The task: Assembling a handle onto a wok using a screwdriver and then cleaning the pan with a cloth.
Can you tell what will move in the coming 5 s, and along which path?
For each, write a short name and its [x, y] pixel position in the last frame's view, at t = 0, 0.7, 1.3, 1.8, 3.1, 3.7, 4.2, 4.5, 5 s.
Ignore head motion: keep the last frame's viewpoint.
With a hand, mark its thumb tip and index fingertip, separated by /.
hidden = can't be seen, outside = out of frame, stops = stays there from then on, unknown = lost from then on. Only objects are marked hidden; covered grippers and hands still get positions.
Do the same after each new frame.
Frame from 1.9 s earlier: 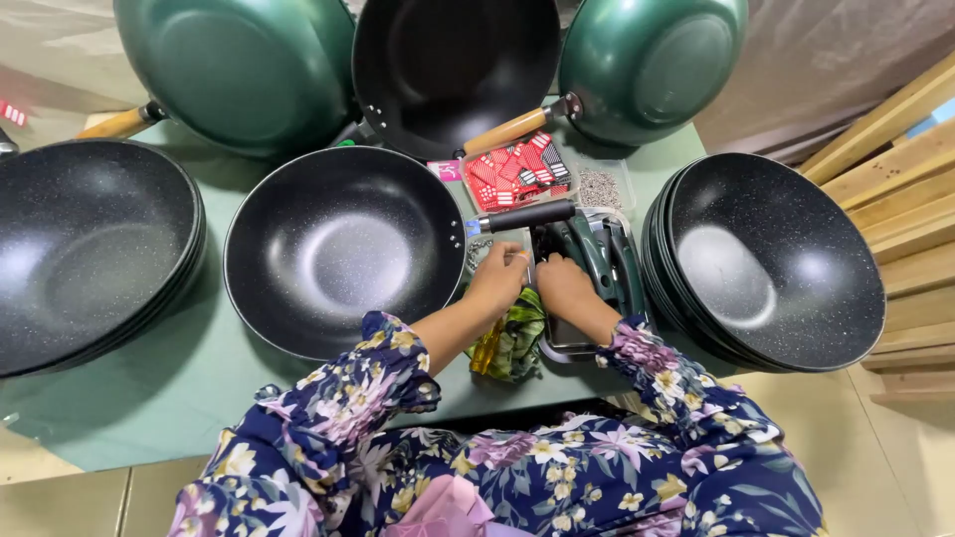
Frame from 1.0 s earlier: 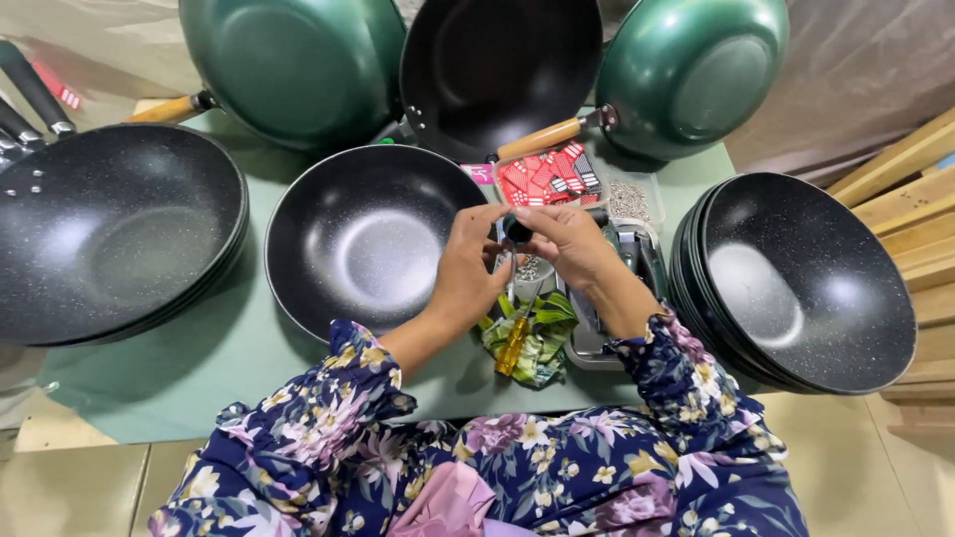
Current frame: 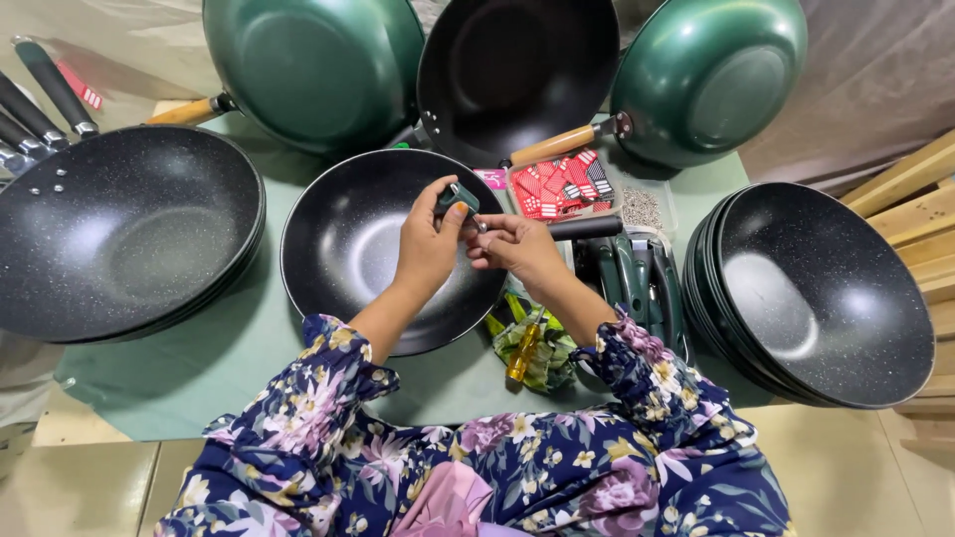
dark green handle end cap: [458, 201] [427, 188] [403, 177] [395, 197] [446, 252] [410, 193] [428, 193] [409, 188] [436, 244]
long metal eye bolt: [480, 227] [463, 220] [457, 210] [466, 203] [495, 211] [471, 193] [473, 194] [464, 189] [491, 204]
left hand: [462, 205]/[457, 179] [424, 188]/[420, 172] [399, 176]/[394, 164] [389, 192]/[399, 174] [443, 239]/[453, 232] [409, 189]/[415, 158] [431, 196]/[442, 149] [411, 186]/[418, 149] [433, 227]/[441, 216]
right hand: [480, 243]/[476, 220] [483, 244]/[479, 232] [498, 238]/[492, 226] [522, 225]/[516, 217] [538, 188]/[539, 178] [523, 219]/[513, 212] [498, 233]/[485, 227] [508, 222]/[499, 217] [543, 188]/[544, 177]

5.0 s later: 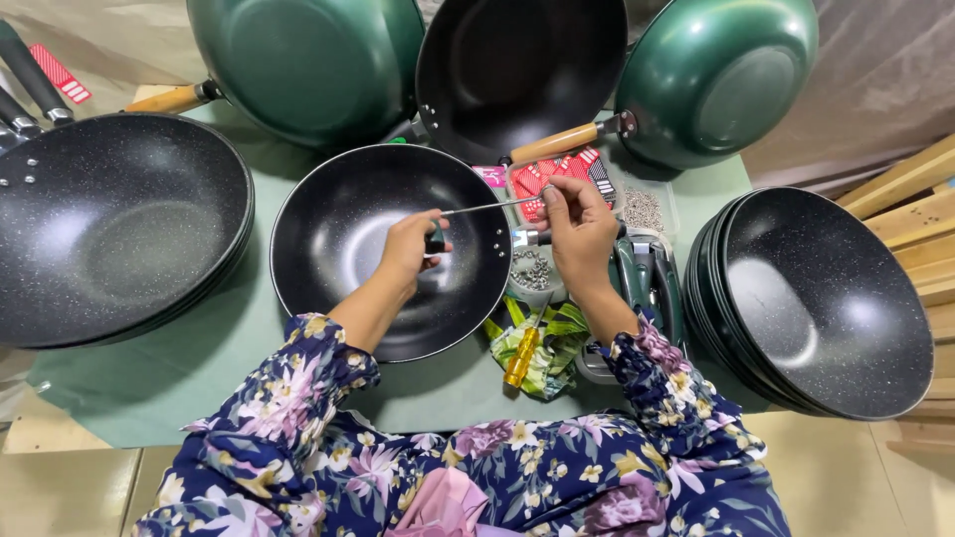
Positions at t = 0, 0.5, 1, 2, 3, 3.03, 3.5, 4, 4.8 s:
dark green handle end cap: [434, 243] [442, 248] [402, 199] [417, 187] [399, 180] [400, 181] [478, 214] [545, 199] [746, 210]
long metal eye bolt: [494, 206] [497, 210] [467, 195] [468, 190] [455, 205] [455, 206] [454, 202] [514, 200] [703, 216]
left hand: [431, 226]/[439, 214] [440, 235]/[451, 225] [402, 194]/[408, 169] [421, 189]/[426, 147] [404, 171]/[388, 158] [412, 175]/[392, 159] [415, 178]/[423, 166] [469, 190]/[482, 183] [538, 249]/[543, 218]
right hand: [549, 190]/[550, 178] [543, 192]/[545, 182] [525, 218]/[517, 207] [507, 227]/[500, 216] [515, 222]/[505, 211] [514, 223]/[503, 212] [515, 221]/[511, 209] [561, 192]/[568, 184] [757, 204]/[787, 191]

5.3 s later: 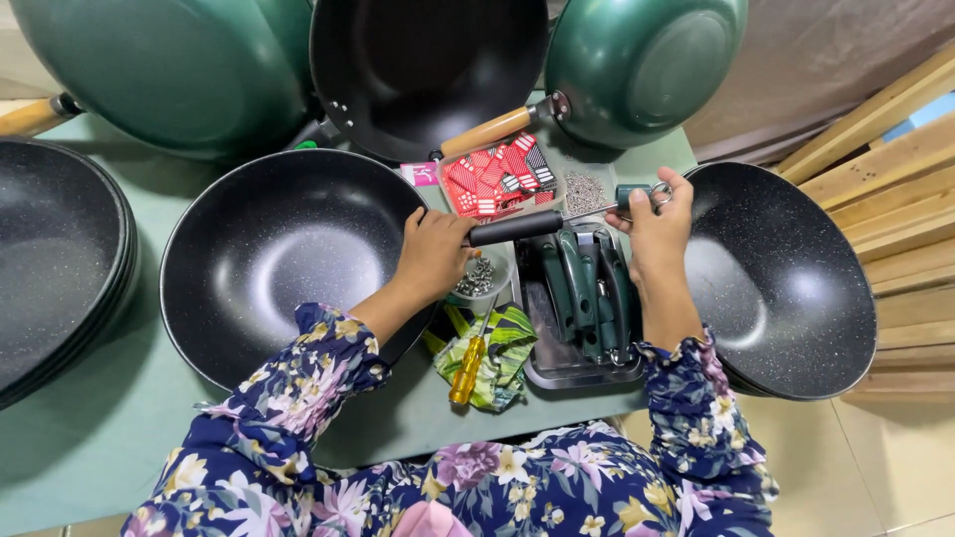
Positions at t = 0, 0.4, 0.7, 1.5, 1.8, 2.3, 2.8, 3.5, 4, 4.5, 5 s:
dark green handle end cap: [633, 198] [622, 199] [573, 211] [566, 215] [567, 213] [566, 212] [566, 213] stops
right hand: [644, 195]/[666, 174] [635, 196]/[654, 177] [580, 208]/[596, 187] [569, 208]/[603, 192] [569, 211]/[578, 199] [570, 207]/[573, 212] [578, 203]/[580, 216] [577, 203]/[586, 194] [579, 206]/[587, 193] [578, 207]/[586, 192] [578, 215]/[591, 189]

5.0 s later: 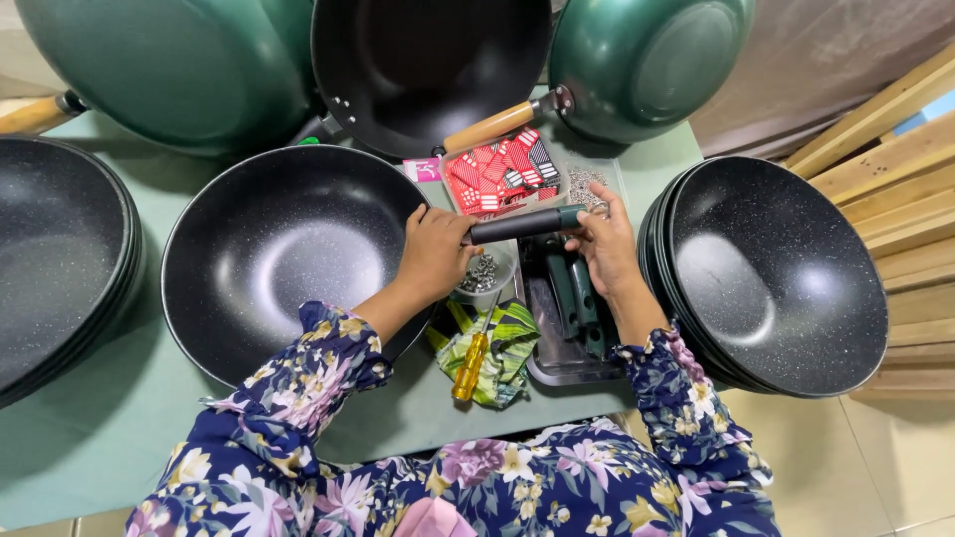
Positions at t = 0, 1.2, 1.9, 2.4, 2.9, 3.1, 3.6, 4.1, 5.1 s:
right hand: [581, 211]/[595, 185] [578, 207]/[596, 186] [580, 209]/[591, 190] [588, 209]/[596, 185] [595, 209]/[594, 193] [591, 208]/[593, 189] [579, 212]/[593, 189] [603, 206]/[596, 197] [601, 200]/[594, 193]

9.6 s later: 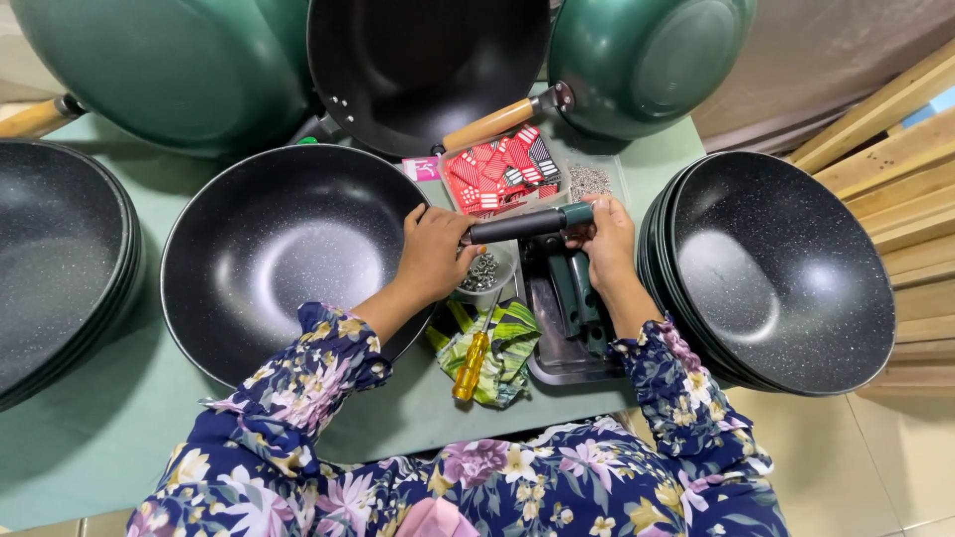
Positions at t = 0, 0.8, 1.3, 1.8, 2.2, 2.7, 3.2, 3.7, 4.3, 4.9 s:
right hand: [603, 202]/[586, 202] [608, 199]/[599, 193] [604, 198]/[596, 192] [587, 194]/[591, 189] [605, 198]/[592, 193] [607, 198]/[594, 192] [605, 198]/[593, 194] [607, 196]/[596, 192] [605, 200]/[592, 195] [583, 199]/[593, 190]

